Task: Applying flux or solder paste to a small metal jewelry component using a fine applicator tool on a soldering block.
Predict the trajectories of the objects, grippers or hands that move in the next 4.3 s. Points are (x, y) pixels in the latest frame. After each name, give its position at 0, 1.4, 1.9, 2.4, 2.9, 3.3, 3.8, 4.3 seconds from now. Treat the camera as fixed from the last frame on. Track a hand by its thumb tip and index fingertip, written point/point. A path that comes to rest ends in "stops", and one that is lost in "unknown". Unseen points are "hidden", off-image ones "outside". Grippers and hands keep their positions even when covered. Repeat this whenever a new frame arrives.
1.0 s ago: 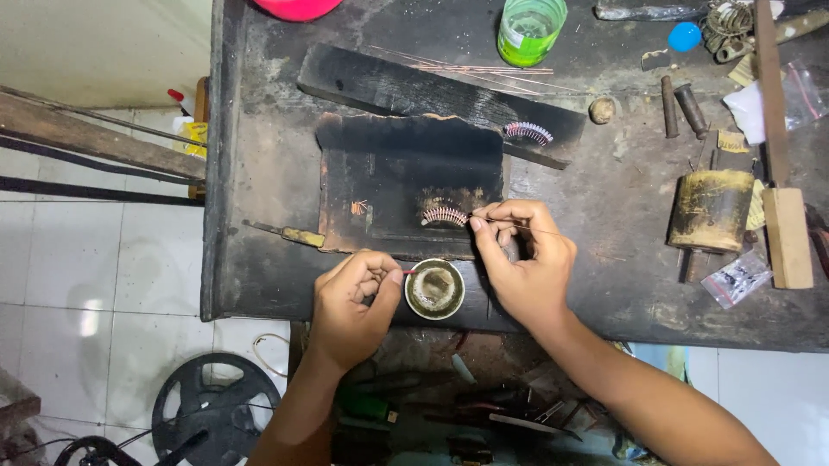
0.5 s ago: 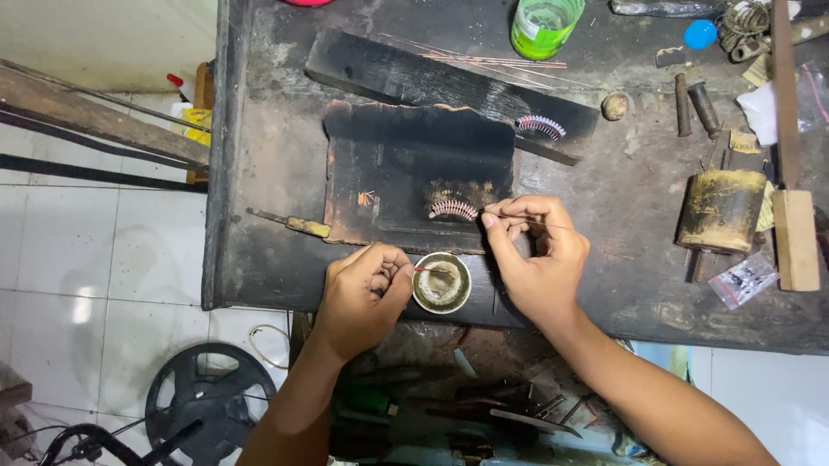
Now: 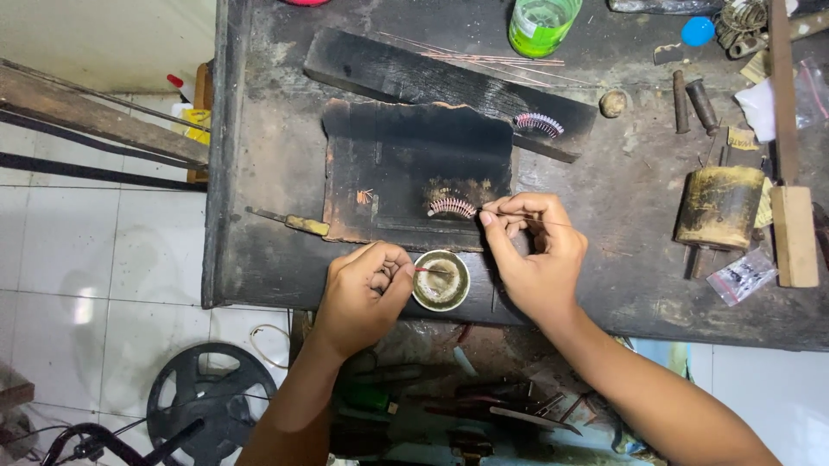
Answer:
thin red applicator stick: (424, 269) (419, 262) (420, 265) (428, 269) (411, 261) (412, 219) (417, 214) (418, 214)
left hand: (403, 264)/(406, 270) (396, 260)/(403, 267) (399, 262)/(405, 269) (408, 265)/(412, 272) (391, 257)/(399, 262) (390, 224)/(397, 223) (400, 219)/(406, 219) (401, 218)/(407, 216)

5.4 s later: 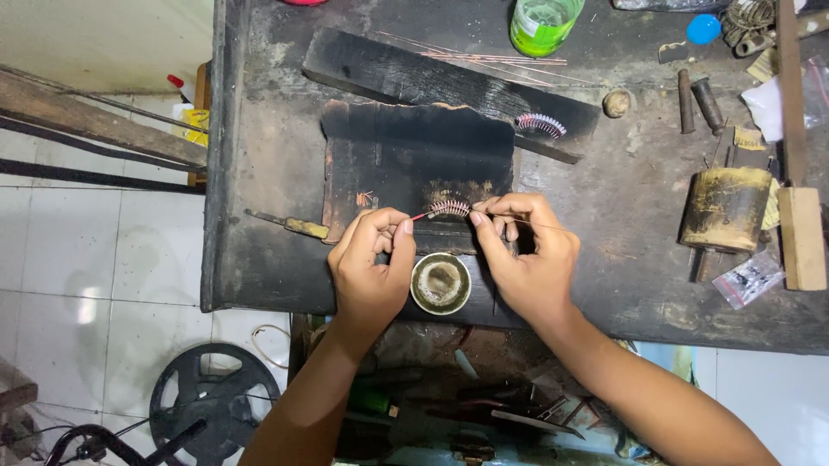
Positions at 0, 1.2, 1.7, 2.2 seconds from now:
thin red applicator stick: (418, 216) (419, 217) (417, 217) (416, 268)
left hand: (401, 222)/(408, 221) (401, 222)/(406, 219) (398, 222)/(405, 221) (402, 265)/(404, 275)

